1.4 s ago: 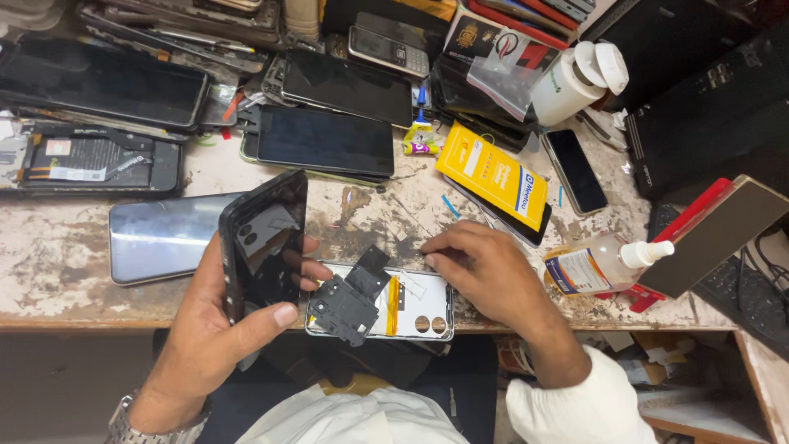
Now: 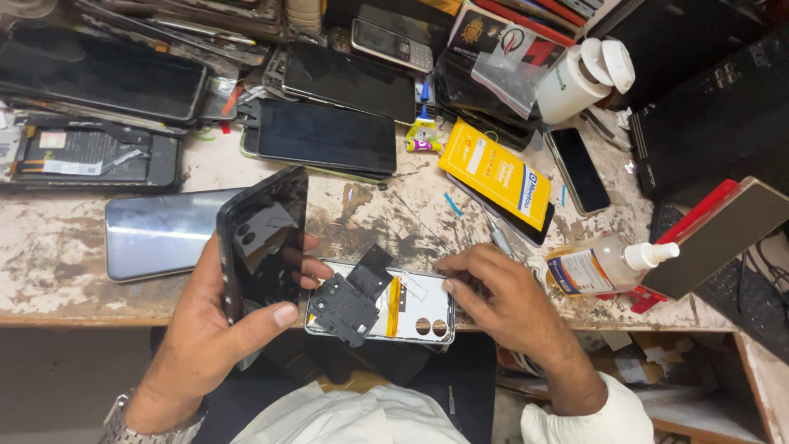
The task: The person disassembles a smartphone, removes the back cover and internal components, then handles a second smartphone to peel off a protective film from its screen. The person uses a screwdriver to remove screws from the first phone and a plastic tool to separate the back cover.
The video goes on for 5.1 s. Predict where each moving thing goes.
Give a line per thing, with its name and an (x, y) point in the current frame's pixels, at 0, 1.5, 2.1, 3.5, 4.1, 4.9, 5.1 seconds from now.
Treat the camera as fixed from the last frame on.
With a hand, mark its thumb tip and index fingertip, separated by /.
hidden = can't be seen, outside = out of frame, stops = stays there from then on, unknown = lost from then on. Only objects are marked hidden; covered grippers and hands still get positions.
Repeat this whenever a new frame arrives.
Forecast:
black phone body with exposed internals: (263, 252) (258, 226) stops
left hand: (290, 308)/(279, 222) (289, 281)/(281, 197) (287, 276)/(282, 200) stops
right hand: (450, 286)/(446, 269) (446, 277)/(446, 270) (427, 226)/(432, 210) (412, 223)/(415, 212) (414, 227)/(418, 213) (403, 216)/(407, 210) (417, 246)/(417, 243)

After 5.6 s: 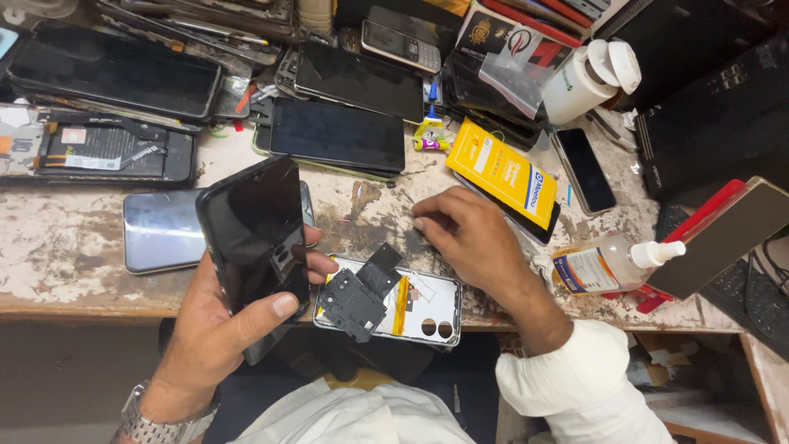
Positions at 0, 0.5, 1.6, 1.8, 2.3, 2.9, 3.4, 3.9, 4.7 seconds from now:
black phone body with exposed internals: (256, 244) (254, 243) (289, 291) (373, 294) (434, 279) (439, 282) (447, 283) (360, 232) (118, 182)
white phone back cover: (407, 303) (407, 303) (406, 293) (449, 292) (447, 302) hidden hidden hidden hidden
left hand: (289, 297)/(283, 215) (287, 294)/(291, 220) (325, 363)/(277, 228) (369, 356)/(347, 233) (414, 322)/(425, 227) (416, 315)/(422, 245) (422, 314)/(433, 240) (332, 268)/(338, 187) (98, 223)/(115, 133)
right hand: (420, 223)/(420, 211) (415, 229)/(419, 226) (419, 336)/(429, 256) (429, 322)/(438, 244) (430, 314)/(479, 207) (449, 305)/(496, 208) (471, 279)/(508, 203) (507, 262)/(517, 205) (488, 276)/(499, 215)

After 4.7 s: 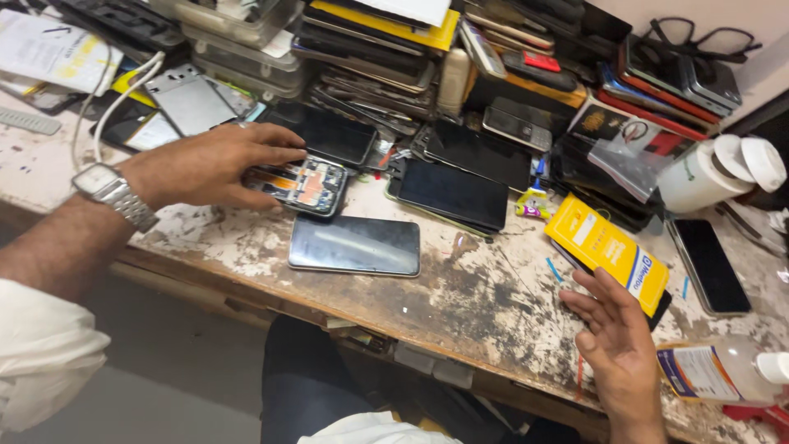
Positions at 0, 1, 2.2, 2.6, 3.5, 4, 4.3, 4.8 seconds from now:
black phone body with exposed internals: (296, 184) (290, 209) stops
white-edged smartphone: (355, 245) (383, 256) (498, 272) (497, 278) (488, 303) (490, 360) (502, 364) (493, 309)
left hand: (275, 210)/(302, 153) (373, 294)/(394, 225) (495, 263)/(489, 234) (502, 275)/(487, 239) (495, 309)/(488, 269) (450, 373)/(458, 327) (498, 427)/(485, 335) (539, 344)/(513, 286)
right hand: (577, 334)/(599, 275) (546, 356)/(566, 301) (544, 378)/(563, 333) (527, 372)/(544, 345) (508, 400)/(524, 366) (590, 372)/(583, 343) (612, 367)/(587, 346) (625, 370)/(637, 347)

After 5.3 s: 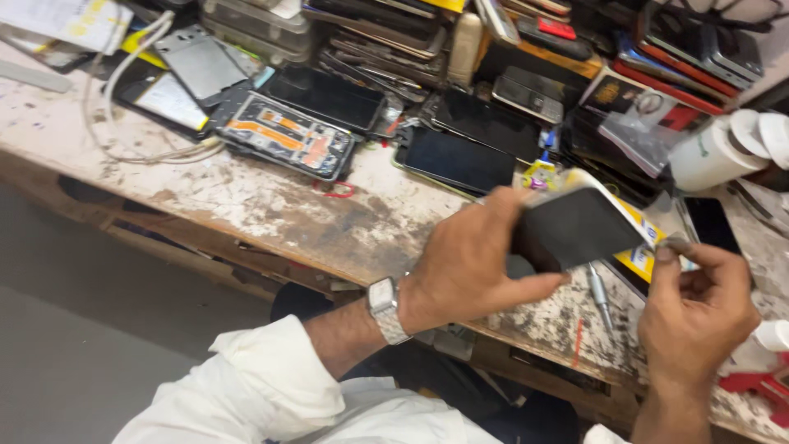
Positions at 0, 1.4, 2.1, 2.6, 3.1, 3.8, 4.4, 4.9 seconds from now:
white-edged smartphone: (573, 231) (478, 219) (475, 219) (486, 233) (437, 196) (380, 189) (403, 204) (435, 230)
thin flat pry tool: (674, 244) (574, 330) (560, 328) (514, 289) (479, 259) (438, 235) (526, 292) (559, 341)
left hand: (555, 280)/(529, 199) (515, 247)/(478, 198) (513, 247)/(476, 195) (508, 247)/(493, 210) (467, 218)/(431, 171) (400, 197)/(361, 143) (408, 204)/(394, 151) (454, 245)/(427, 186)
right hand: (666, 255)/(679, 245) (550, 307)/(555, 302) (535, 310)/(544, 302) (510, 305)/(504, 317) (459, 269)/(466, 264) (425, 249)/(425, 240) (500, 279)/(492, 253) (520, 318)/(520, 302)

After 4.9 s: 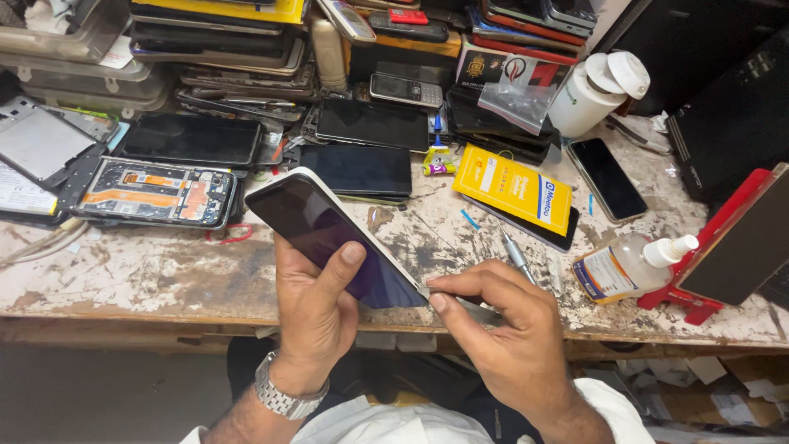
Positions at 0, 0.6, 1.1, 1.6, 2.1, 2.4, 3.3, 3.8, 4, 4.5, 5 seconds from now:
white-edged smartphone: (337, 241) (338, 247) (338, 251) (346, 254) (355, 271) (358, 273) (354, 273) (344, 265) (344, 266) (341, 272) (334, 271)
thin flat pry tool: (480, 312) (456, 320) (461, 317) (466, 315) (470, 312) (470, 309) (476, 316) (479, 320) (479, 321) (459, 318) hidden
left hand: (358, 251)/(316, 199) (366, 252)/(323, 213) (371, 257)/(337, 231) (334, 235)/(326, 216) (343, 250)/(328, 229) (352, 251)/(337, 234) (322, 244)/(321, 222) (312, 239)/(308, 212) (313, 242)/(307, 217) (321, 255)/(315, 235) (312, 252)/(302, 231)
right hand: (440, 302)/(435, 286) (431, 299)/(430, 281) (424, 284)/(427, 268) (427, 293)/(433, 279) (431, 293)/(430, 277) (432, 296)/(429, 282) (433, 291)/(431, 280) (439, 311)/(437, 300) (438, 310)/(436, 299) (424, 300)/(426, 289) (409, 301)/(413, 291)

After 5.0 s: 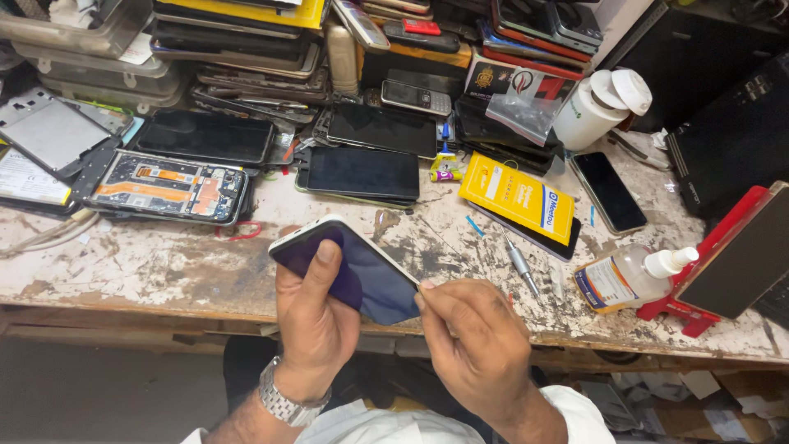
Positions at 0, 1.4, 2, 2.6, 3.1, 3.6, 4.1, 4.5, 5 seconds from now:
white-edged smartphone: (348, 269) (332, 287) (348, 293) (347, 281) (379, 279) (389, 287) (387, 292) (404, 283) (420, 288)
thin flat pry tool: hidden hidden hidden hidden (510, 313) (483, 302) (484, 299) (481, 296) (477, 292)
left hand: (327, 249)/(318, 229) (300, 283)/(318, 274) (331, 287)/(337, 284) (358, 278)/(344, 278) (379, 264)/(370, 261) (392, 275)/(384, 265) (410, 291)/(381, 294) (433, 298)/(405, 291) (449, 304)/(415, 297)
right hand: (421, 300)/(427, 290) (402, 316)/(412, 305) (412, 312)/(428, 303) (416, 302)/(420, 287) (479, 295)/(483, 286) (449, 290)/(458, 284) (442, 294)/(449, 285) (507, 306)/(505, 292) (487, 306)/(489, 291)

